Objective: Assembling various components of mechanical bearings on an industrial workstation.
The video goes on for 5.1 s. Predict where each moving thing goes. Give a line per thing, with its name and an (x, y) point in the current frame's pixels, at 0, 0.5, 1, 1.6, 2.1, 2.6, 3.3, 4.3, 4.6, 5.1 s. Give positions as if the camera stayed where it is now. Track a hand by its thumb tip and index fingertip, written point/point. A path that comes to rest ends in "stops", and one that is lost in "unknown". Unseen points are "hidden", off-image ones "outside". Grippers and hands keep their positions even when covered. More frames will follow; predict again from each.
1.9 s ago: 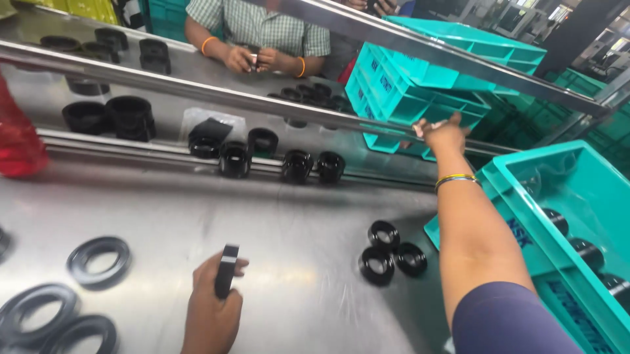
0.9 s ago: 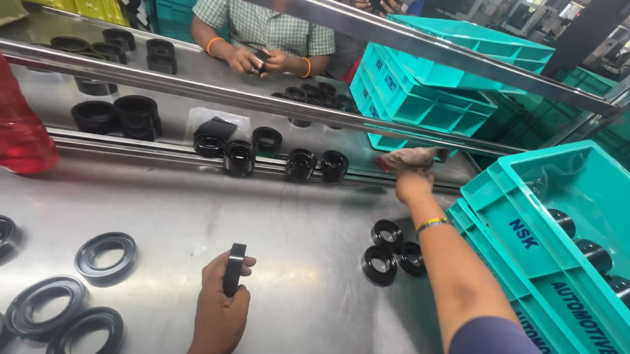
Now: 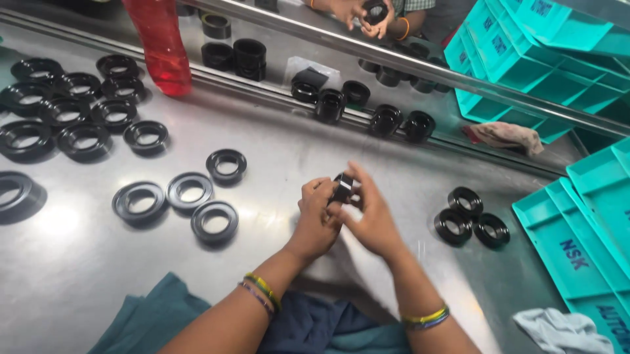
black bearing ring: (342, 189) (341, 203) (344, 194) (341, 194) (325, 191) (324, 197) (344, 184) (431, 194) stops
black bearing ring: (226, 165) (226, 165) (226, 165) (226, 165) (226, 165) (226, 165) (226, 165) (331, 198) (340, 204) (337, 202)
left hand: (332, 218)/(336, 186) (340, 220)/(349, 196) (337, 215)/(346, 195) (335, 217)/(345, 196) (305, 181)/(317, 189) (295, 177)/(320, 194) (287, 170)/(283, 159) (331, 217)/(334, 196) (334, 222)/(343, 201) (334, 220)/(338, 196)
right hand: (336, 203)/(350, 167) (356, 186)/(340, 184) (348, 190)/(341, 178) (346, 191)/(339, 178) (348, 196)/(332, 196) (325, 207)/(328, 190) (344, 206)/(341, 191) (340, 195)/(329, 194) (351, 188)/(333, 192) (338, 202)/(337, 181)

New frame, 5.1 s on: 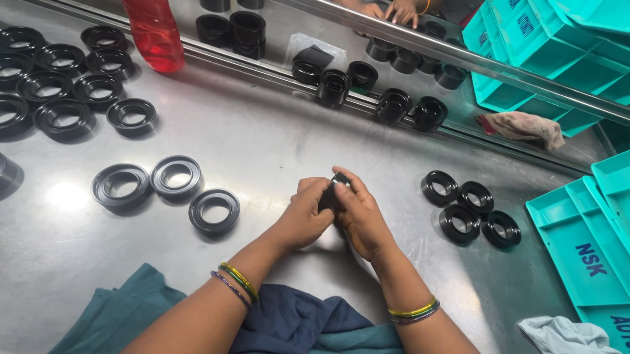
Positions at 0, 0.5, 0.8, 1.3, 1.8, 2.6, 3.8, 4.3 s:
black bearing ring: (333, 193) (330, 182) (320, 178) (295, 89) (301, 58) (298, 77) stops
black bearing ring: (121, 187) (121, 187) (121, 187) (121, 187) (121, 187) (118, 181) (225, 210) (225, 210)
black bearing ring: (430, 111) (430, 111) (430, 111) (430, 111) (430, 111) (430, 111) (416, 100) (451, 128)
left hand: (330, 212)/(335, 186) (341, 192)/(347, 189) (318, 179)/(331, 174) (290, 158)/(285, 141) (302, 173)/(291, 148) (324, 190)/(326, 171) (318, 199)/(320, 182) (315, 193)/(319, 177)
right hand: (334, 193)/(334, 170) (357, 175)/(333, 196) (338, 195)/(332, 186) (301, 114)/(301, 97) (305, 78)/(302, 63) (167, 229)/(121, 191) (412, 111)/(417, 100) (445, 140)/(451, 128)

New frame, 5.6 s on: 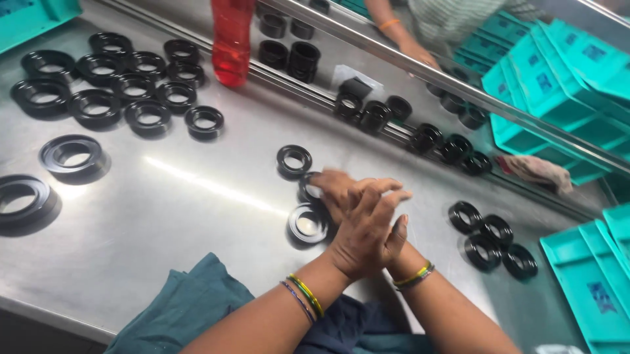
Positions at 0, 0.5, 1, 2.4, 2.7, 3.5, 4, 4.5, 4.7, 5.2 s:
black bearing ring: (315, 187) (408, 209) (389, 204) (382, 203) (368, 197) (377, 198) (453, 208) stops
black bearing ring: (293, 160) (293, 160) (293, 160) (293, 160) (293, 160) (293, 160) (321, 165) (422, 203) (431, 210) (444, 212)
left hand: (403, 218)/(408, 193) (367, 199)/(352, 179) (375, 227)/(385, 208) (373, 217)/(380, 206) (345, 180)/(364, 198) (337, 171)/(373, 189) (319, 189)/(297, 167) (385, 213)/(381, 201) (379, 223)/(381, 204) (383, 223)/(390, 204)
right hand: (324, 192)/(320, 168) (419, 193)/(405, 201) (399, 208)/(407, 185) (392, 201)/(383, 195) (382, 206)/(371, 204) (369, 219)/(374, 197) (417, 210)/(421, 197) (403, 196)/(367, 206) (392, 204)/(377, 196) (383, 212)/(393, 184)

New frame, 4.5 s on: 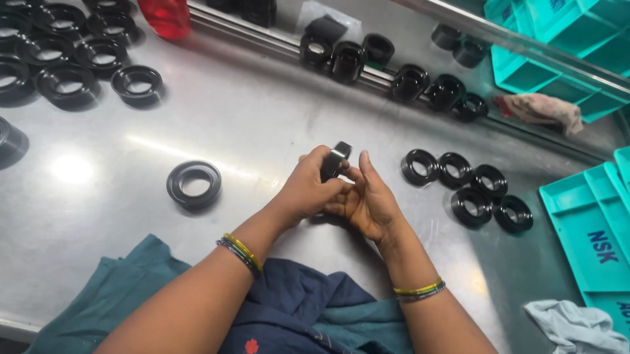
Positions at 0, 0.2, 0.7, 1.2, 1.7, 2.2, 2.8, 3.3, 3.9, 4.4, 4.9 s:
black bearing ring: (335, 161) (348, 167) (353, 168) (356, 166) (352, 170) (351, 168) (336, 160) (321, 161) (346, 172) (426, 217) (438, 213)
black bearing ring: (194, 184) (194, 184) (194, 184) (194, 184) (194, 184) (194, 184) (194, 184) (194, 184) (194, 184) (206, 156) (253, 114)
left hand: (345, 176)/(342, 162) (342, 188)/(344, 166) (346, 187)/(352, 165) (340, 194)/(356, 166) (338, 192)/(355, 168) (340, 190)/(354, 167) (305, 137)/(332, 157) (296, 136)/(325, 145) (294, 136)/(283, 132) (271, 150)/(237, 132) (278, 144)/(265, 120)
right hand: (365, 155)/(329, 170) (350, 165)/(338, 157) (337, 175)/(354, 142) (365, 160)/(347, 147) (373, 154)/(342, 152) (356, 166)/(349, 152) (358, 169)/(346, 167) (331, 185)/(341, 160) (334, 183)/(337, 165) (409, 172)/(418, 164) (314, 154)/(313, 151)

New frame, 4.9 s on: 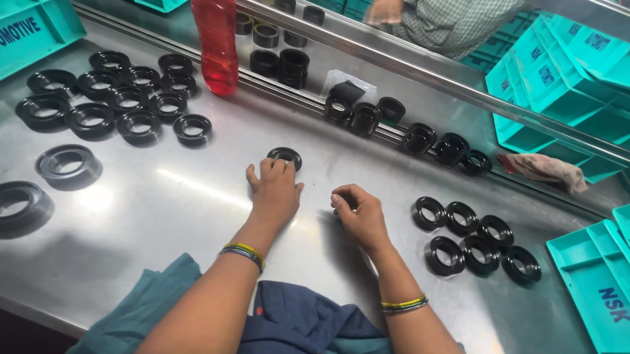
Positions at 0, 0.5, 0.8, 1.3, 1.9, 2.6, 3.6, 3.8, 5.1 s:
black bearing ring: (285, 160) (320, 163) (324, 185) (345, 196) (343, 194) (344, 198) (326, 193) (319, 197) (423, 190)
black bearing ring: (192, 129) (192, 129) (192, 129) (192, 129) (192, 129) (192, 129) (192, 129) (192, 129) (248, 162)
left hand: (303, 187)/(293, 166) (321, 177)/(313, 172) (321, 201)/(323, 189) (327, 219)/(341, 191) (333, 216)/(344, 193) (332, 217)/(345, 193) (300, 174)/(321, 183) (290, 170)/(328, 174) (248, 148)/(251, 156)
right hand: (334, 198)/(334, 195) (343, 195)/(339, 193) (353, 187)/(338, 187) (361, 184)/(331, 190) (352, 185)/(338, 179) (352, 187)/(337, 185) (330, 211)/(336, 194) (329, 208)/(333, 195) (384, 189)/(406, 176)

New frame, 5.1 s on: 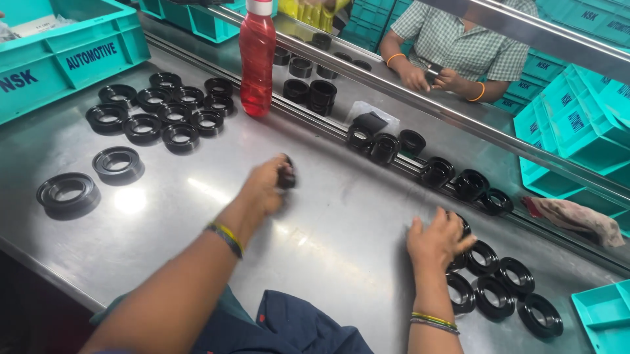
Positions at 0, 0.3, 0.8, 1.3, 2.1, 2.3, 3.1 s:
black bearing ring: (455, 226) (471, 236) stops
black bearing ring: (285, 172) (355, 210) (368, 219) (368, 216) (359, 211) (349, 209) (339, 209)
left hand: (287, 160)/(289, 168) (350, 227)/(357, 215) (351, 238)/(364, 215) (355, 239)/(367, 218) (351, 219)/(361, 216) (325, 193)/(342, 207) (319, 193)/(349, 194)
right hand: (414, 220)/(438, 210) (387, 209)/(359, 210) (383, 211)/(360, 211) (373, 216)/(366, 199) (376, 215)/(361, 218) (367, 220)/(357, 218) (351, 222)/(353, 212)

